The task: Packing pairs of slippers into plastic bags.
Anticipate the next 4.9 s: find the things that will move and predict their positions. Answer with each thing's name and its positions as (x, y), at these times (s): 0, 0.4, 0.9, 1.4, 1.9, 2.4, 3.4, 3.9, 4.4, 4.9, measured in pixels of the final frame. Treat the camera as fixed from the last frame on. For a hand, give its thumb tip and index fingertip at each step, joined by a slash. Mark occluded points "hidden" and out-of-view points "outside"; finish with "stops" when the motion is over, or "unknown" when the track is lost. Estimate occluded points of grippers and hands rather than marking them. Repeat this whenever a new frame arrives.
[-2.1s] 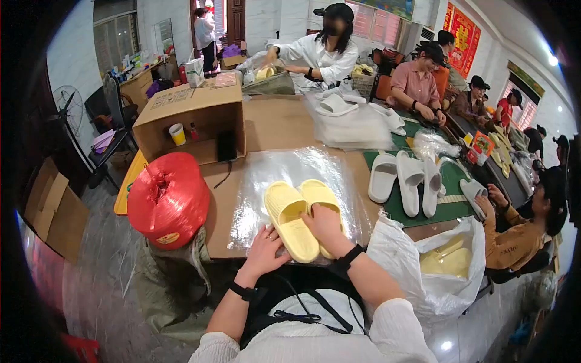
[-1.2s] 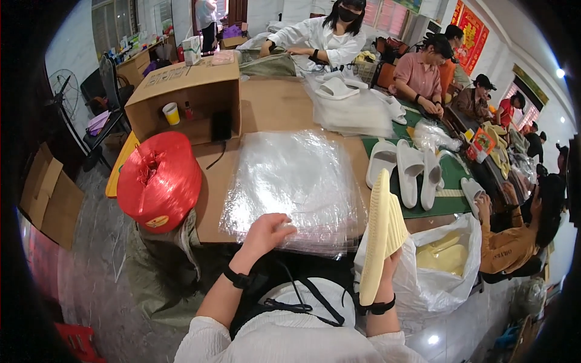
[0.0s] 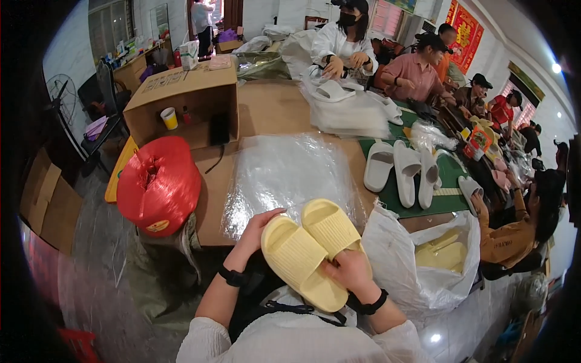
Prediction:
pair of yellow slippers: (316, 251) (323, 250) (306, 206) (298, 189) (298, 198) (295, 189) (296, 187) (300, 186) (301, 195) (296, 204)
left hand: (281, 219)/(285, 211) (296, 231)/(306, 216) (311, 254)/(331, 248) (254, 245)/(259, 233) (263, 245)/(255, 231) (256, 243)/(256, 229) (245, 227)/(246, 230) (249, 226)/(252, 221) (263, 230)/(261, 223) (261, 229)/(255, 214)
right hand: (322, 264)/(332, 257) (323, 253)/(337, 257) (315, 210)/(313, 216) (291, 236)/(297, 224) (313, 259)/(308, 242) (320, 231)/(323, 226) (347, 219)/(344, 221) (358, 208)/(352, 207) (352, 213)/(351, 214) (319, 237)/(334, 225)

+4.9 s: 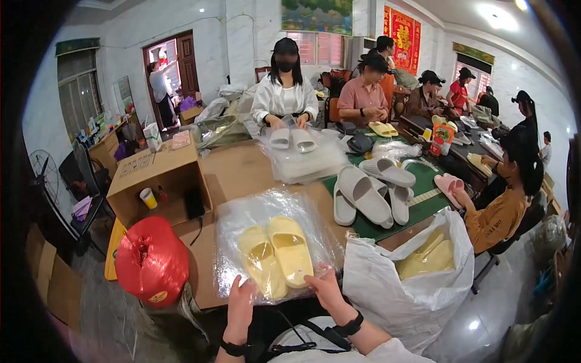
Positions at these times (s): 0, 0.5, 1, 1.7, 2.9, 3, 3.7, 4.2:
pair of yellow slippers: (276, 256) (267, 251) (236, 262) (200, 341) hidden hidden hidden hidden
pair of light gray slippers: (375, 186) (375, 186) (375, 186) (375, 186) (375, 186) (375, 186) (367, 184) (287, 251)
clear plastic bag: (275, 249) (270, 249) (236, 261) (206, 344) hidden hidden hidden hidden
left hand: (249, 285)/(242, 273) (257, 284)/(259, 281) (237, 306)/(235, 292) (195, 343)/(199, 342) (279, 297)/(273, 273) (281, 295)/(276, 273) (280, 292)/(275, 275) (283, 293)/(275, 281)
right hand: (304, 279)/(317, 266) (306, 281)/(320, 261) (299, 305)/(295, 269) (321, 279)/(322, 263) (310, 278)/(312, 262) (321, 261)/(328, 246) (375, 206)/(376, 204) (303, 269)/(306, 257)

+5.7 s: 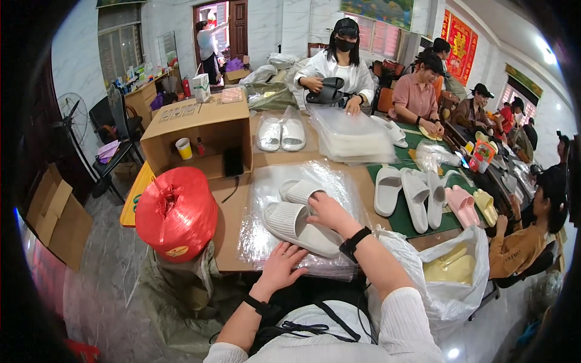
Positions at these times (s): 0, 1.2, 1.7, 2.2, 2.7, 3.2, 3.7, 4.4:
pair of light gray slippers: (304, 216) (385, 259) (377, 260) (369, 262) (374, 261) (336, 274) (315, 250) (305, 220)
left hand: (306, 269)/(306, 250) (293, 269)/(295, 254) (295, 262)/(293, 252) (303, 276)/(304, 257) (286, 247)/(292, 248) (301, 242)/(306, 233) unknown
right hand: (307, 220)/(308, 200) (381, 264)/(387, 254) (375, 265)/(376, 258) (368, 267)/(369, 259) (375, 268)/(378, 260) (349, 278)/(353, 276) (329, 245)/(325, 244) (308, 293)/(309, 284)

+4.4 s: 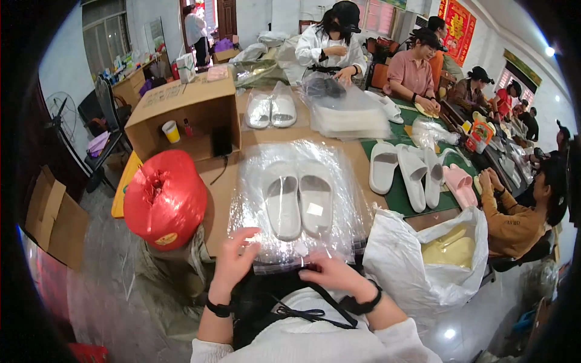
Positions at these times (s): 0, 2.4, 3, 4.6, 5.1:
left hand: (258, 245)/(258, 233) (270, 247)/(268, 234) (287, 245)/(290, 231) (202, 282)/(205, 278) (228, 297)/(213, 295)
right hand: (304, 276)/(305, 266) (326, 230)/(327, 219) (313, 250)/(327, 228) (329, 240)/(336, 218) (331, 241)/(338, 219)

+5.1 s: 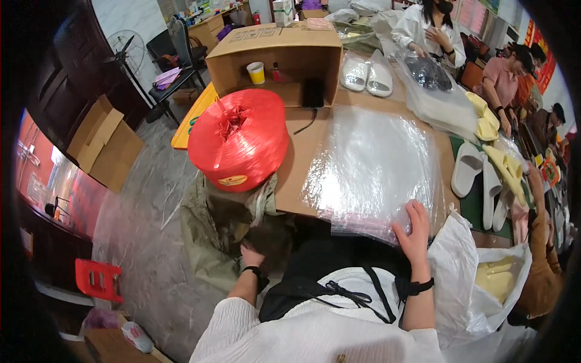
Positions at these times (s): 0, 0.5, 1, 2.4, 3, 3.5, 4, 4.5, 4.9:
pair of light gray slippers: (495, 195) (495, 195) (495, 195) (425, 151) (383, 167) (364, 162) (380, 175) (457, 230) (461, 244)
left hand: (267, 253)/(253, 247) (255, 281)/(250, 276) (313, 252)/(313, 229) (359, 233)/(363, 204) (361, 233)/(365, 205) (361, 233)/(365, 205) (361, 233)/(366, 207) (365, 228)/(370, 211) (362, 211)/(367, 206)
right hand: (395, 226)/(410, 206) (397, 224)/(411, 206) (442, 204)/(456, 194) (417, 212)/(429, 189) (397, 193)/(404, 169) (375, 164)/(376, 161) (388, 169)/(396, 171) (457, 236)/(455, 227) (458, 251)/(459, 241)

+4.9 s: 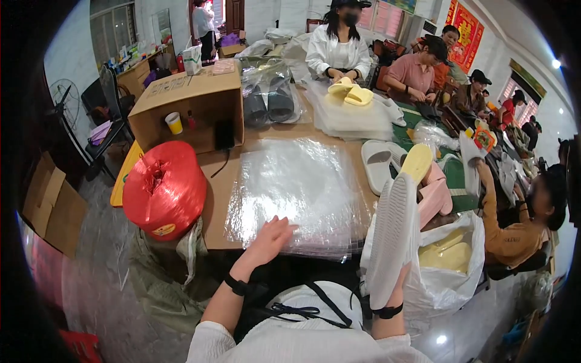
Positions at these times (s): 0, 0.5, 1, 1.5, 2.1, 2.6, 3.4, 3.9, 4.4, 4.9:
pair of light gray slippers: (393, 238) (386, 239) (327, 258) (309, 235) (302, 180) (295, 197) stops
clear plastic bag: (296, 195) (296, 196) (292, 192) (294, 195) (297, 192) (295, 204) (293, 207) (295, 199) stops
left hand: (288, 234)/(293, 227) (292, 237)/(291, 227) (288, 219)/(295, 207) (314, 246)/(327, 229) (285, 243)/(299, 231) (251, 253)/(248, 230) (240, 256)/(245, 246) (250, 256)/(248, 253) (246, 239)/(243, 252) (255, 242)/(252, 235)
right hand: (394, 245)/(394, 236) (385, 244)/(389, 234) (339, 263)/(351, 262) (319, 242)/(327, 240) (300, 190)/(308, 182) (354, 246)/(353, 240) (347, 252)/(345, 247) (355, 237)/(353, 240) (345, 233)/(349, 229) (298, 250)/(296, 231)

